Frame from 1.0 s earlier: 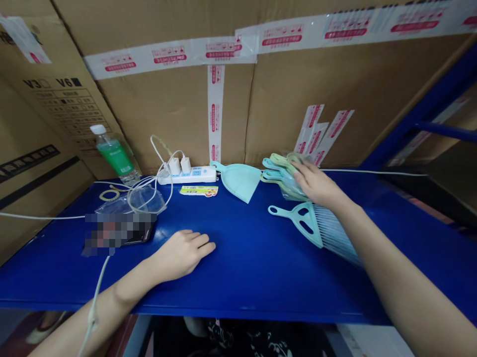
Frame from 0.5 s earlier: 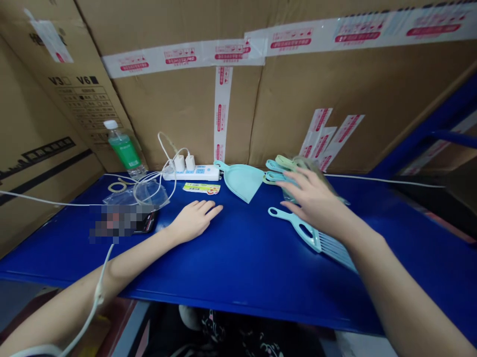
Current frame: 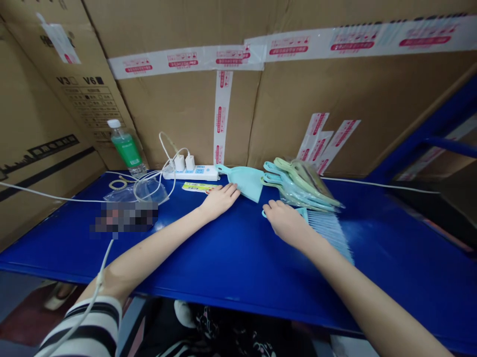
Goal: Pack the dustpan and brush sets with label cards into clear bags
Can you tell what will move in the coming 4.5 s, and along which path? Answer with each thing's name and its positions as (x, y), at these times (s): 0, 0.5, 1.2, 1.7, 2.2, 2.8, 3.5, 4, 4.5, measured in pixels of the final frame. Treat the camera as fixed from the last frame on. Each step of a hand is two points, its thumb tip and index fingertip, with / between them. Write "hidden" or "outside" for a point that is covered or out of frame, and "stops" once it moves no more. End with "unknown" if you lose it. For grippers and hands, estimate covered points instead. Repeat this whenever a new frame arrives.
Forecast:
light blue dustpan: (245, 182) (242, 211) (239, 234) (240, 239) (233, 244) (233, 245) (230, 245) (224, 251) (220, 249)
light blue hand brush: (312, 225) (289, 246) (228, 240) (230, 241) (223, 244) (223, 246) (219, 247) (214, 249) (210, 246)
left hand: (233, 194)/(236, 193) (235, 229)/(237, 229) (195, 207)/(201, 207) (203, 215)/(201, 226) (203, 226)/(204, 232) (202, 228)/(206, 232) (200, 230)/(204, 233) (195, 234)/(194, 237) (192, 234)/(190, 238)
right hand: (276, 214)/(266, 215) (251, 212)/(243, 206) (206, 217)/(196, 207) (216, 239)/(208, 216) (209, 251)/(202, 218) (206, 250)/(200, 220) (204, 253)/(200, 217) (210, 219)/(202, 202) (210, 192)/(207, 195)

